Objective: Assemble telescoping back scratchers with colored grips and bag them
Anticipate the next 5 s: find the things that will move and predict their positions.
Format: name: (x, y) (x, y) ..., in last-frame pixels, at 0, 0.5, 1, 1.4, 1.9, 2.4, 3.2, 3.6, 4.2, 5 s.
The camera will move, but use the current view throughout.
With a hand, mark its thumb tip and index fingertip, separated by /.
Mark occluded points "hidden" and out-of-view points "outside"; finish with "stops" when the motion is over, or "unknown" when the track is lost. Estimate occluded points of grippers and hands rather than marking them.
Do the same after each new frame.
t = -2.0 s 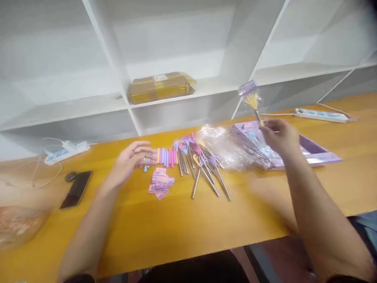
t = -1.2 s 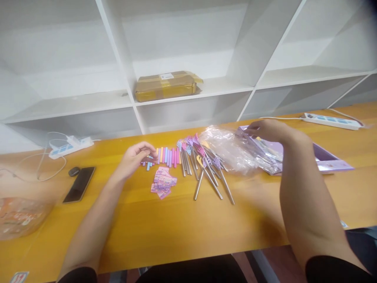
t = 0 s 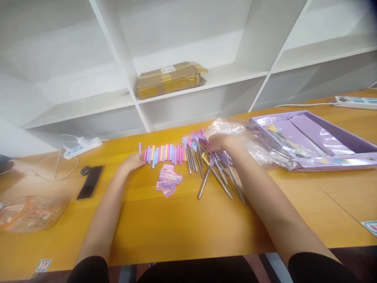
pink handle grip: (145, 155) (137, 162) (147, 144) (146, 147) (146, 145) (144, 144) (143, 148) (145, 150) (140, 148) (138, 150)
pink-claw telescoping back scratcher: (216, 156) (217, 155) (212, 123) (197, 123) (194, 124) (192, 124) (189, 128) (188, 131) (176, 134) (171, 141)
left hand: (146, 164)/(142, 165) (137, 173)/(133, 172) (138, 150)/(140, 157) (134, 154)/(139, 160) (133, 154)/(140, 155) (131, 153)/(141, 149) (128, 159)/(140, 151) (132, 160)/(144, 155) (128, 158)/(137, 157) (123, 155)/(128, 161)
right hand: (209, 153)/(215, 153) (211, 148)/(219, 147) (221, 103)/(229, 88) (217, 104)/(227, 101) (213, 108)/(222, 104) (211, 110)/(219, 108) (207, 114)/(215, 111) (203, 116)/(211, 114) (191, 127)/(191, 122) (196, 136)/(184, 138)

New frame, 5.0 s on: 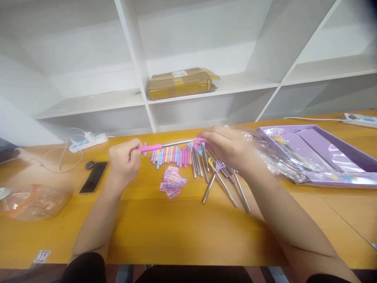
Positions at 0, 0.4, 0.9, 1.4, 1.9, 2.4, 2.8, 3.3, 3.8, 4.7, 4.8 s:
pink handle grip: (149, 148) (153, 149) (157, 151) (159, 152) (156, 149) (158, 158) (161, 155) (161, 152) (126, 142) (105, 141) (105, 140)
pink-claw telescoping back scratcher: (183, 141) (182, 145) (182, 147) (180, 149) (177, 147) (172, 154) (175, 153) (179, 150) (178, 133) (189, 123) (194, 122)
left hand: (135, 151)/(139, 158) (139, 153)/(142, 160) (145, 154)/(147, 161) (149, 155)/(150, 163) (150, 151)/(149, 153) (163, 158)/(165, 159) (165, 155)/(166, 157) (167, 153)/(166, 154) (131, 141)/(125, 147) (107, 141)/(103, 147) (106, 140)/(102, 147)
right hand: (208, 139)/(196, 140) (202, 142)/(192, 143) (201, 143)/(190, 145) (199, 145)/(190, 149) (193, 146)/(187, 148) (184, 154)/(179, 156) (188, 149)/(180, 151) (191, 148)/(183, 150) (224, 125)/(220, 125) (262, 97)/(267, 110) (270, 96)/(275, 108)

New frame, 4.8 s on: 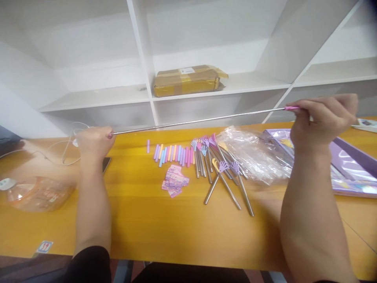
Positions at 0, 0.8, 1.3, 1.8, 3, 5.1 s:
pink handle grip: (108, 135) (91, 135) (93, 134) (98, 137) (162, 152) (124, 134)
pink-claw telescoping back scratcher: (200, 120) (204, 116) (199, 120) (196, 122) (178, 150) (183, 125)
left hand: (110, 136)/(105, 142) (90, 132)/(89, 139) (93, 133)/(91, 139) (99, 132)/(91, 143) (167, 151)/(158, 157) (123, 135)/(118, 141)
right hand: (281, 97)/(286, 109) (317, 102)/(306, 99) (297, 108)/(285, 107) (288, 107)/(278, 111) (195, 148)/(191, 151) (251, 117)/(240, 120)

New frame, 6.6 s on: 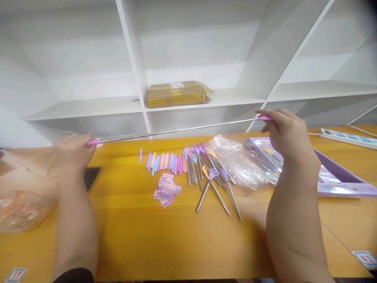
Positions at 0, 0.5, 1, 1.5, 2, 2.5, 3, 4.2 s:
pink handle grip: (90, 142) (90, 143) (91, 143) (93, 143) (132, 147) (157, 161) (156, 162) (155, 159)
pink-claw telescoping back scratcher: (180, 130) (183, 130) (183, 129) (181, 131) (180, 139) (170, 159) stops
left hand: (94, 139)/(87, 149) (93, 140)/(87, 149) (93, 141)/(87, 149) (95, 141)/(88, 150) (133, 148)/(130, 152) (154, 162)/(154, 165) (156, 164)/(155, 167) (155, 159)/(153, 163)
right hand: (267, 120)/(254, 115) (276, 121)/(265, 106) (274, 119)/(259, 118) (264, 122)/(256, 123) (227, 136)/(218, 134) (184, 159)/(181, 160) (182, 160)/(182, 162) (185, 156)/(181, 157)

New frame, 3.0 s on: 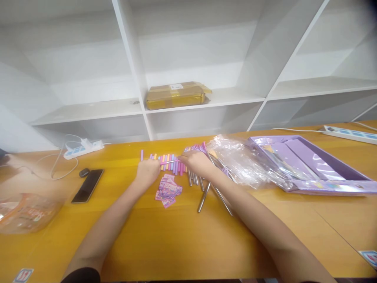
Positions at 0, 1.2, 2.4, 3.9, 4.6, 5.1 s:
pink handle grip: (157, 164) (156, 160) (106, 148) (105, 148) (108, 148) (152, 159)
pink-claw telescoping back scratcher: (170, 161) (170, 159) (183, 134) (183, 134) (185, 133) (174, 153)
left hand: (157, 165)/(156, 168) (156, 161)/(154, 164) (108, 145)/(102, 154) (107, 145)/(101, 154) (111, 146)/(106, 154) (148, 159)/(147, 164)
right hand: (183, 161)/(183, 162) (185, 157)/(182, 158) (259, 125)/(249, 124) (256, 124)/(249, 122) (257, 124)/(251, 121) (204, 149)/(196, 147)

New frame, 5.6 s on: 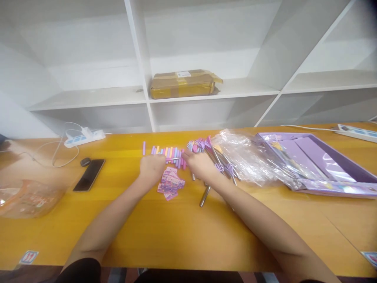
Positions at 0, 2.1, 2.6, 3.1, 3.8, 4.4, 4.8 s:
pink handle grip: (164, 160) (159, 151) (159, 151) (168, 154) (185, 161) hidden hidden
pink-claw telescoping back scratcher: (174, 158) (166, 140) (167, 139) (175, 140) (192, 144) (181, 155) (189, 153)
clear plastic sleeve bag: hidden hidden (289, 127) (199, 142) (182, 156) (108, 126) (131, 135)
left hand: (166, 165)/(164, 165) (159, 154)/(163, 145) (163, 152)/(169, 151) unknown

